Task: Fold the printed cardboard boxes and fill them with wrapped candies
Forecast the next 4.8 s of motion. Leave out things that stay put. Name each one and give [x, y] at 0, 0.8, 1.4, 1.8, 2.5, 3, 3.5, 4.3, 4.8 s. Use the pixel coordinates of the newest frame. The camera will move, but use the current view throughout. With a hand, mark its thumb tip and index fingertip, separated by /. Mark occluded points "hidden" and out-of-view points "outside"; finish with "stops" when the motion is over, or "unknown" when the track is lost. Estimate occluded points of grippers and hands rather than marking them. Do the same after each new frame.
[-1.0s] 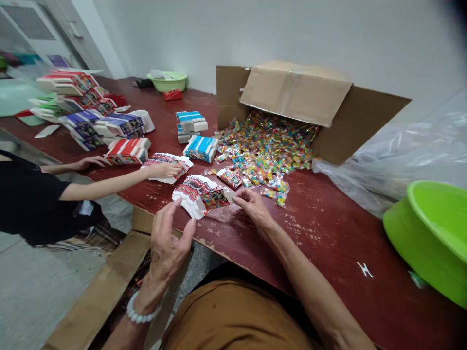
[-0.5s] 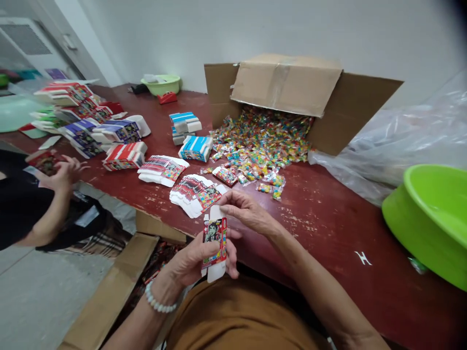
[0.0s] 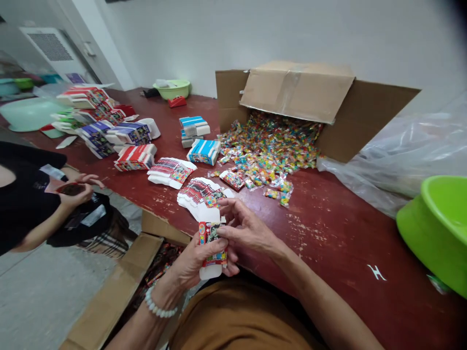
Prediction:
red printed candy box: [212, 245] [220, 243] [214, 245] [217, 245] [205, 295] [216, 256] [214, 257] [210, 262] [159, 252]
small clear candy packet: [285, 198] [285, 198] [285, 198] [285, 198] [280, 204] [220, 236] hidden hidden hidden
left hand: [229, 241]/[231, 245] [220, 230]/[215, 225] [211, 218]/[227, 234] [212, 218]/[229, 219] [207, 307]/[210, 291] [229, 259]/[225, 240] [219, 235]/[222, 226] [207, 224]/[226, 226] [157, 240]/[162, 234]
right hand: [216, 233]/[215, 207] [221, 221]/[226, 219] [217, 223]/[222, 227] [220, 225]/[217, 232] [277, 196]/[284, 200] [220, 230]/[224, 231] [216, 241]/[217, 239] [215, 241]/[218, 246] [225, 205]/[229, 198]

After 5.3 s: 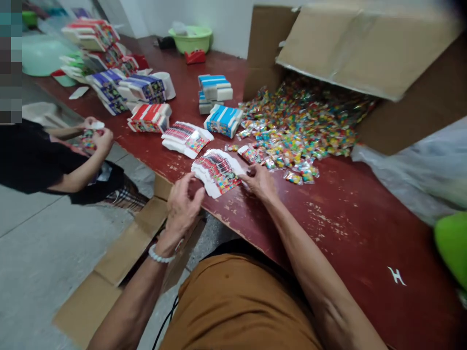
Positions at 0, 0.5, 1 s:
left hand: [201, 190]/[194, 175] [223, 188]/[219, 177] [232, 195]/[221, 193]

